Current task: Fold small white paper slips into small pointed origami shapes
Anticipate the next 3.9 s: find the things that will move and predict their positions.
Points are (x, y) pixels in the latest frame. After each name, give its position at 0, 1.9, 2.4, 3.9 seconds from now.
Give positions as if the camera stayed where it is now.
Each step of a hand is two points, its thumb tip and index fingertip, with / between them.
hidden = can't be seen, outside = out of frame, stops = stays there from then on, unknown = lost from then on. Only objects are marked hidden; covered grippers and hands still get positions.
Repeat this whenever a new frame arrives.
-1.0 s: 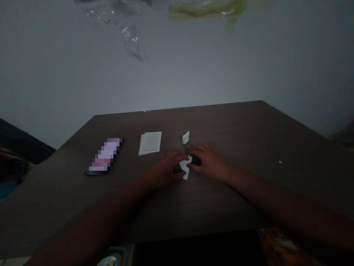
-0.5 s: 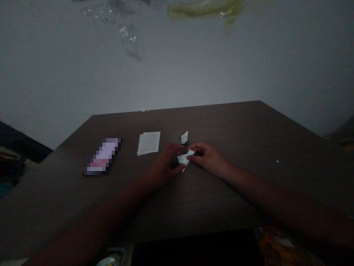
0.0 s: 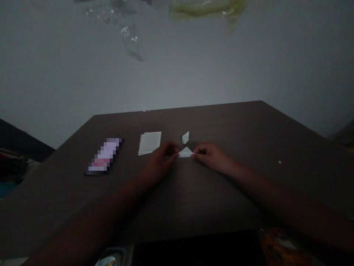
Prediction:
folded white paper slip: (186, 153) (186, 162) (187, 162) (189, 157)
left hand: (177, 155)/(177, 148) (180, 166)/(183, 166) (182, 167)/(184, 163) (183, 168)/(188, 163)
right hand: (191, 156)/(193, 158) (187, 166)/(185, 163) (188, 165)/(185, 162) (192, 175)/(189, 160)

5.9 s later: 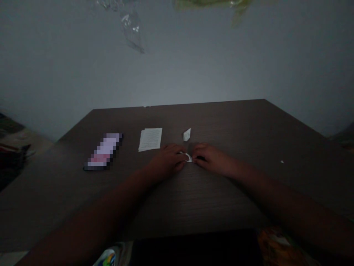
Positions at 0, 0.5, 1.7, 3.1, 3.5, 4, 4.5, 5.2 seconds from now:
left hand: (182, 161)/(188, 162) (182, 163)/(188, 165) (185, 166)/(192, 162) (188, 168)/(188, 170) (186, 170)/(193, 170) (183, 169)/(189, 156) (183, 169)/(190, 158) (185, 169)/(192, 160)
right hand: (194, 160)/(191, 164) (195, 158)/(191, 162) (195, 156)/(194, 157) (196, 151)/(195, 154) (195, 156)/(187, 153) (194, 156)/(191, 155) (195, 155)/(192, 153) (196, 159)/(194, 164)

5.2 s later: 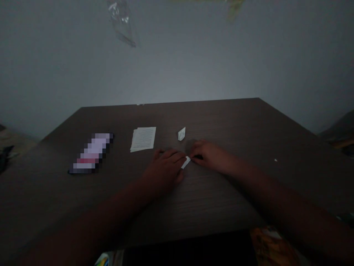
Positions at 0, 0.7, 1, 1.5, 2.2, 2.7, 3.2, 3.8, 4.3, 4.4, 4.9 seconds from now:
folded white paper slip: (185, 162) (186, 161) (186, 161) (185, 161) (183, 155) (184, 151) (182, 152) (181, 152) (184, 158) (184, 158) (184, 154)
left hand: (180, 170)/(187, 161) (174, 167)/(187, 162) (177, 167)/(187, 163) (177, 166)/(186, 163) (177, 159)/(184, 154) (178, 158)/(184, 149) (179, 158)/(184, 148) (176, 155)/(184, 145) (184, 161)/(188, 154) (184, 161)/(187, 154) (187, 157)/(184, 150)
right hand: (191, 160)/(190, 165) (189, 162)/(187, 166) (189, 162)/(188, 166) (193, 166)/(191, 169) (188, 162)/(189, 156) (183, 154)/(182, 152) (183, 156)/(180, 151) (184, 157)/(184, 154) (187, 154)/(184, 153) (187, 154)/(184, 153) (180, 157)/(182, 154)

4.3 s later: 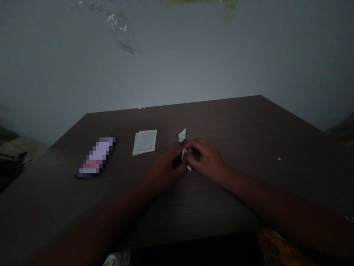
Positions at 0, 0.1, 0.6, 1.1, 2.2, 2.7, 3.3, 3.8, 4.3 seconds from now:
left hand: (185, 161)/(189, 154) (185, 162)/(188, 154) (188, 158)/(185, 150) (183, 158)/(183, 151) (181, 164)/(183, 155) (180, 153)/(180, 152) (180, 155)/(175, 151) (182, 155)/(178, 159) (181, 155)/(176, 158)
right hand: (188, 154)/(185, 154) (188, 154)/(185, 154) (181, 158)/(182, 154) (185, 150)/(184, 152) (184, 154)/(185, 151) (185, 160)/(183, 150) (186, 155)/(187, 149) (186, 156)/(187, 150) (186, 157)/(190, 149)

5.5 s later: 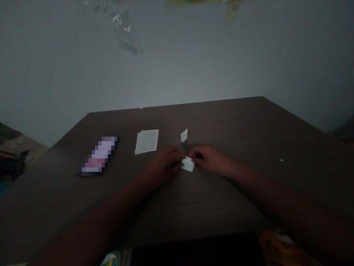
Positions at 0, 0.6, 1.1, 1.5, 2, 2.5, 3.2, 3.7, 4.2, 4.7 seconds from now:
left hand: (182, 165)/(186, 162) (182, 166)/(188, 166) (181, 167)/(188, 165) (182, 167)/(188, 165) (181, 167)/(186, 165) (181, 166)/(186, 167) (188, 174)/(185, 165) (182, 166)/(183, 164) (182, 166)/(182, 166) (185, 172)/(188, 165)
right hand: (192, 160)/(189, 163) (190, 166)/(189, 167) (190, 167)/(189, 165) (188, 168)/(190, 164) (196, 168)/(189, 164) (188, 166)/(182, 164) (194, 171)/(186, 169) (190, 165)/(183, 165) (189, 166)/(183, 166) (193, 159)/(186, 160)

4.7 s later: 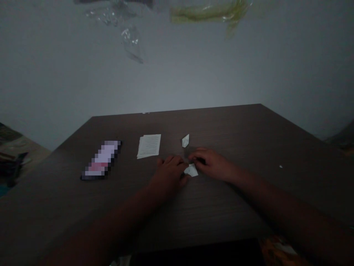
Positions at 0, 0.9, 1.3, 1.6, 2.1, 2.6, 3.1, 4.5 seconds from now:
folded white paper slip: (191, 170) (189, 170) (188, 171) (188, 172) (187, 170) (186, 161) (186, 155) (188, 163)
left hand: (186, 177)/(189, 170) (182, 177)/(188, 174) (184, 176)/(187, 172) (185, 171)/(187, 173) (183, 167)/(182, 171) (179, 161)/(179, 163) (178, 157)/(177, 159) (184, 163)/(179, 164)
right hand: (194, 163)/(188, 164) (199, 175)/(193, 174) (192, 175)/(189, 175) (189, 170)/(191, 175) (190, 170)/(189, 172) (189, 159)/(190, 162) (189, 155)/(191, 156) (186, 160)/(186, 162)

